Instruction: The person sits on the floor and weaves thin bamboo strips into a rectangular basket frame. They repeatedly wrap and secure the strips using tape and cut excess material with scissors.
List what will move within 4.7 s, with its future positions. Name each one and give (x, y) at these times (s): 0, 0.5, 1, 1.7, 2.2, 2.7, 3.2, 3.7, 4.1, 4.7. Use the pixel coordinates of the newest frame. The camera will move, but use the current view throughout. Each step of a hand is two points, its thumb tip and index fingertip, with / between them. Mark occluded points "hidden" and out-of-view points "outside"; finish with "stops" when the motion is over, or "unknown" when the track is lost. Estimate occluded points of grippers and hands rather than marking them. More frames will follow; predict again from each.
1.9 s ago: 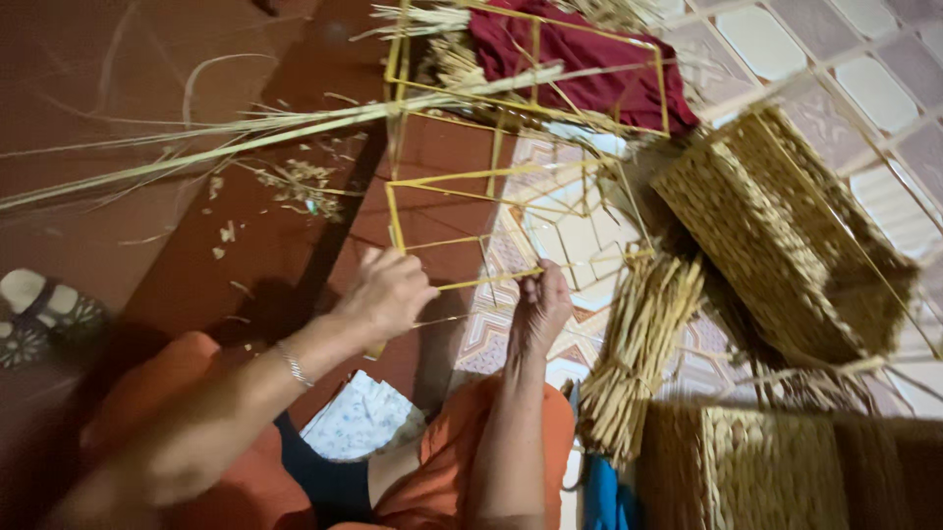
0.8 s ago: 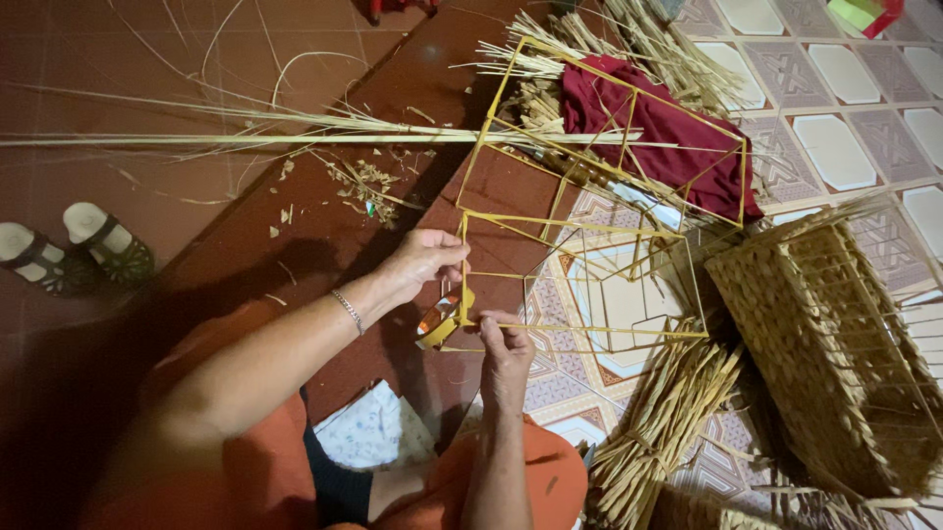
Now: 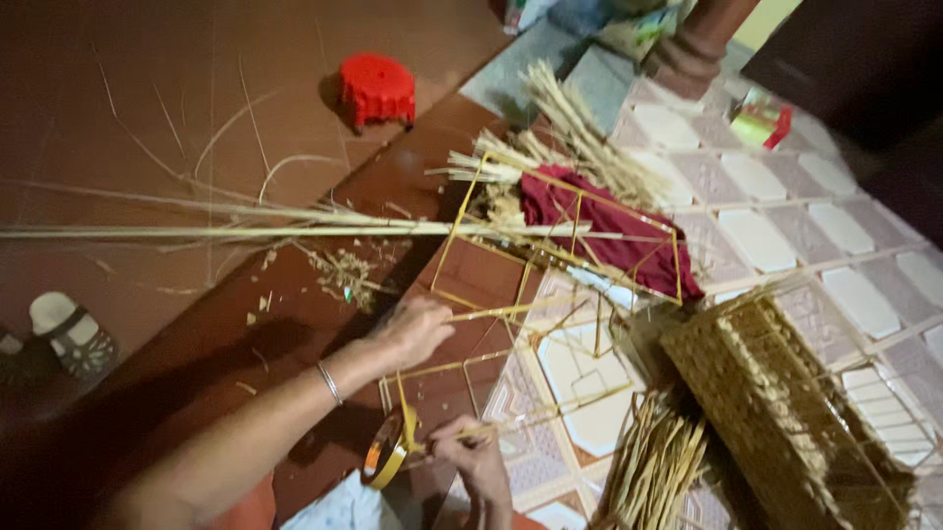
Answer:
yellow-taped rectangular wire basket frame: (504, 375) (506, 372) (506, 370) (510, 372) (507, 383) (498, 382) (493, 381) (491, 382) (489, 387) (484, 389)
roll of yellow tape: (386, 450) (383, 446) (377, 447) (372, 448) (367, 450) (359, 457) (345, 470) (340, 476) (332, 475) (319, 472)
left hand: (452, 325)/(443, 326) (475, 314)/(472, 324) (488, 315)/(484, 319) (489, 313)/(482, 324) (484, 318)/(481, 320) (521, 299)/(508, 312) (529, 315)/(523, 320) (523, 315)/(519, 324) (556, 320)/(557, 324) (544, 326)/(554, 320)
right hand: (441, 442)/(439, 441) (437, 439)/(436, 438) (428, 437)/(430, 437) (423, 437)/(426, 436) (419, 444)/(423, 440) (435, 453)/(430, 442) (525, 419)/(518, 414) (519, 423)/(511, 417) (510, 434)/(503, 430) (504, 428)/(508, 421)

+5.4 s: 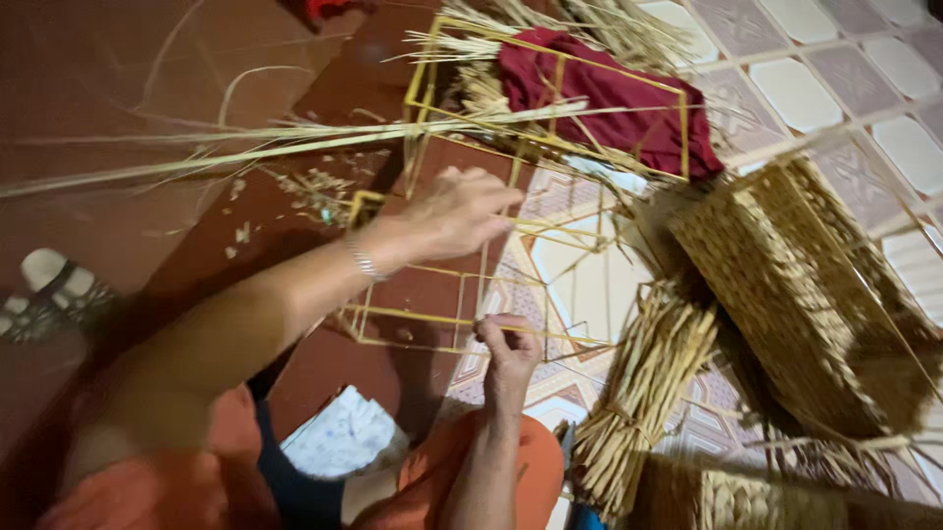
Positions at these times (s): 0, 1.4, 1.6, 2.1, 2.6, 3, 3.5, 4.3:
roll of yellow tape: hidden (301, 301) (294, 301) (309, 310) (323, 299) (337, 287) (350, 285) (336, 290)
black scissors: (567, 459) (567, 459) (567, 459) (574, 462) (611, 506) (520, 421) (383, 348) (387, 337)
left hand: (507, 228)/(518, 197) (347, 285)/(346, 280) (328, 284)/(329, 277) (344, 289)/(346, 284) (373, 273)/(365, 272) (380, 263)/(375, 260) (391, 262)/(386, 259) (364, 274)/(363, 277)
right hand: (486, 324)/(489, 321) (564, 432)/(551, 435) (586, 493)/(586, 490) (559, 478)/(583, 464) (600, 500)/(612, 497) (536, 433)/(520, 416) (403, 336)/(394, 313) (389, 342)/(401, 311)

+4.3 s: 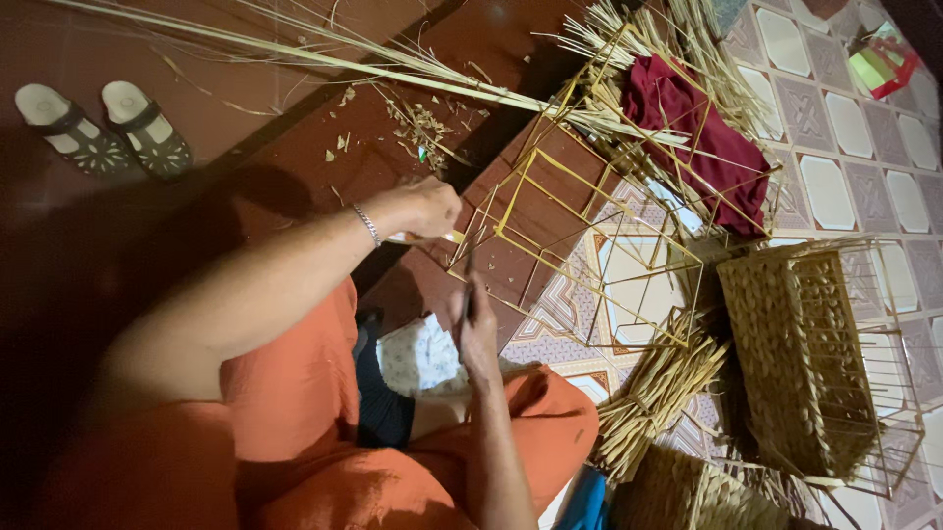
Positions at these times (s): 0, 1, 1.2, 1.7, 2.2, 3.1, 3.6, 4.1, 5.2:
yellow-taped rectangular wire basket frame: (578, 247) (578, 247) (607, 272) (598, 256) (598, 248) (631, 266) stops
roll of yellow tape: (417, 233) (455, 268) (486, 283) (484, 256) (436, 230) (489, 298) (479, 309) (465, 297) (542, 346)
black scissors: (470, 291) (422, 354) stops
left hand: (448, 227)/(445, 229) (500, 259)/(497, 258) (521, 264)/(526, 265) (523, 227)/(524, 232) (469, 187)/(467, 193) (515, 292)/(516, 292) (500, 301)/(502, 303) (488, 286)/(490, 282) (518, 377)/(571, 318)
right hand: (455, 295)/(470, 271) (436, 306)/(466, 292) (442, 302)/(464, 291) (501, 309)/(502, 308) (678, 302)/(658, 300) unknown

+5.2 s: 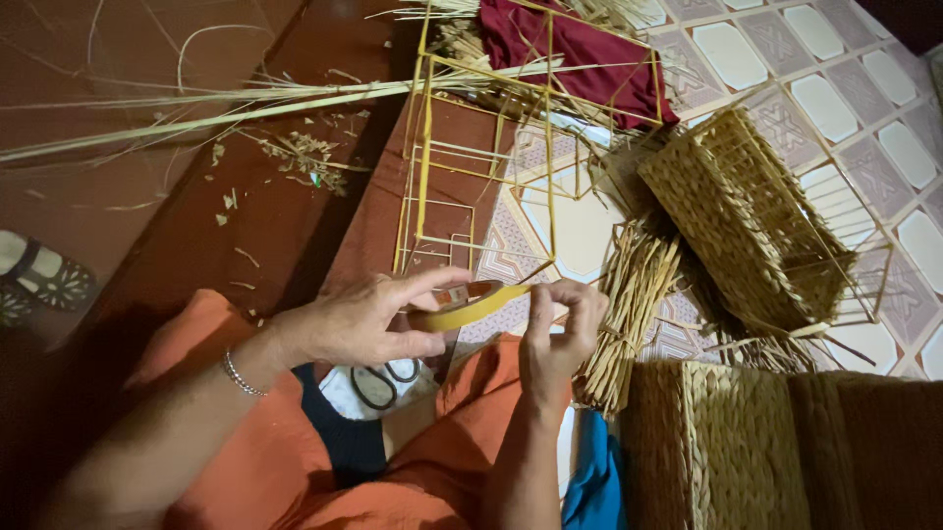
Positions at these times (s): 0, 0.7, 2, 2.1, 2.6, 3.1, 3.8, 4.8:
roll of yellow tape: (454, 306) (458, 287) (372, 227) hidden hidden hidden hidden hidden
left hand: (442, 346)/(472, 268) (483, 300)/(502, 255) (411, 215)/(421, 207) (407, 224)/(428, 219) (438, 234)/(414, 236) (443, 231)/(450, 224) (455, 234)/(443, 231) (453, 230)/(440, 228)
right hand: (537, 286)/(544, 295) (551, 262)/(558, 262) (542, 252)/(539, 242) (543, 252)/(536, 240) (533, 243)/(538, 246) (545, 230)/(547, 229) (529, 209)/(535, 214) (564, 234)/(564, 226)

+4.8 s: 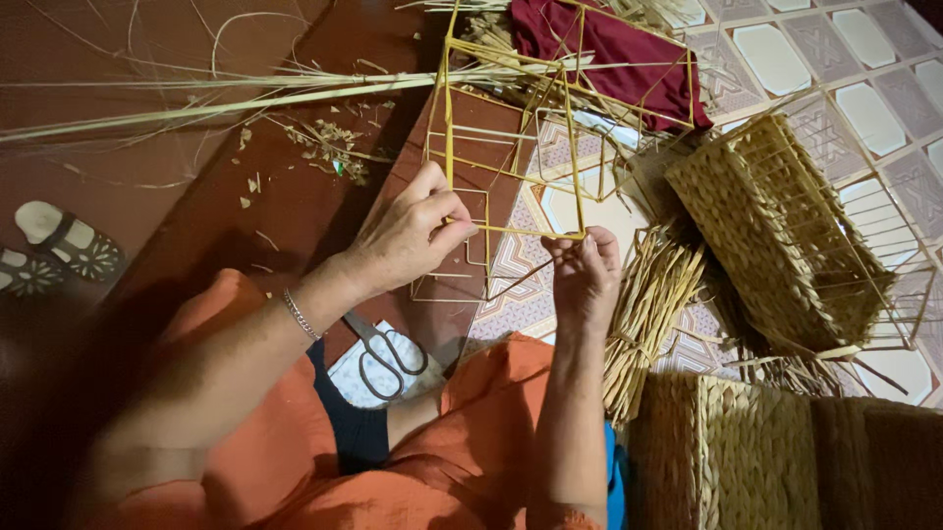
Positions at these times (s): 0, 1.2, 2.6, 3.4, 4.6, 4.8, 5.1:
yellow-taped rectangular wire basket frame: (504, 180) (509, 175) (496, 162) (496, 162) (496, 162) (500, 169) (500, 172)
roll of yellow tape: hidden hidden (422, 214) (430, 242) (442, 263) (445, 265) (442, 255)
black scissors: (383, 353) (383, 353) (461, 324) (465, 287) (393, 346) stops
left hand: (472, 228)/(459, 225) (480, 230)/(462, 226) (454, 212)/(445, 212) (451, 217)/(446, 219) (464, 258)/(452, 258) (470, 262)/(458, 262) (465, 251)/(454, 255)
right hand: (586, 238)/(587, 229) (605, 239)/(606, 233) (486, 330)/(459, 299) (464, 281)/(461, 254) (571, 261)/(580, 255) (596, 230)/(610, 212) (574, 225)/(589, 212)

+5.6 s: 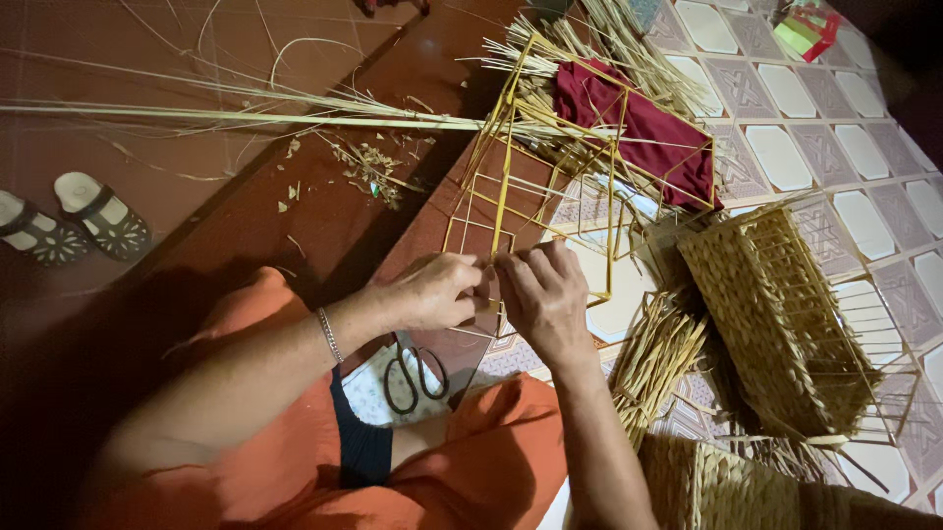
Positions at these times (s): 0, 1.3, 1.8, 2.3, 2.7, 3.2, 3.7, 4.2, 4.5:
yellow-taped rectangular wire basket frame: (536, 236) (528, 235) (528, 235) (528, 235) (528, 235) (530, 232) (528, 231) (515, 242) (508, 242)
roll of yellow tape: hidden (442, 258) (468, 215) (459, 181) (463, 181) (451, 168) (440, 155) (426, 187) hidden
left hand: (479, 306)/(476, 299) (473, 273)/(478, 227) (457, 193)/(478, 170) (496, 183)/(478, 166) (492, 177)/(485, 167) (497, 182)/(504, 189) (508, 179)/(501, 177) (494, 194)/(492, 195) (501, 198)/(492, 200)
right hand: (501, 266)/(501, 253) (490, 260)/(500, 262) (561, 214)/(565, 221) (584, 209)/(594, 212) (579, 207)/(591, 213) (577, 197)/(573, 202) (571, 195)/(582, 196) (562, 209)/(562, 206) (560, 202)/(562, 190)

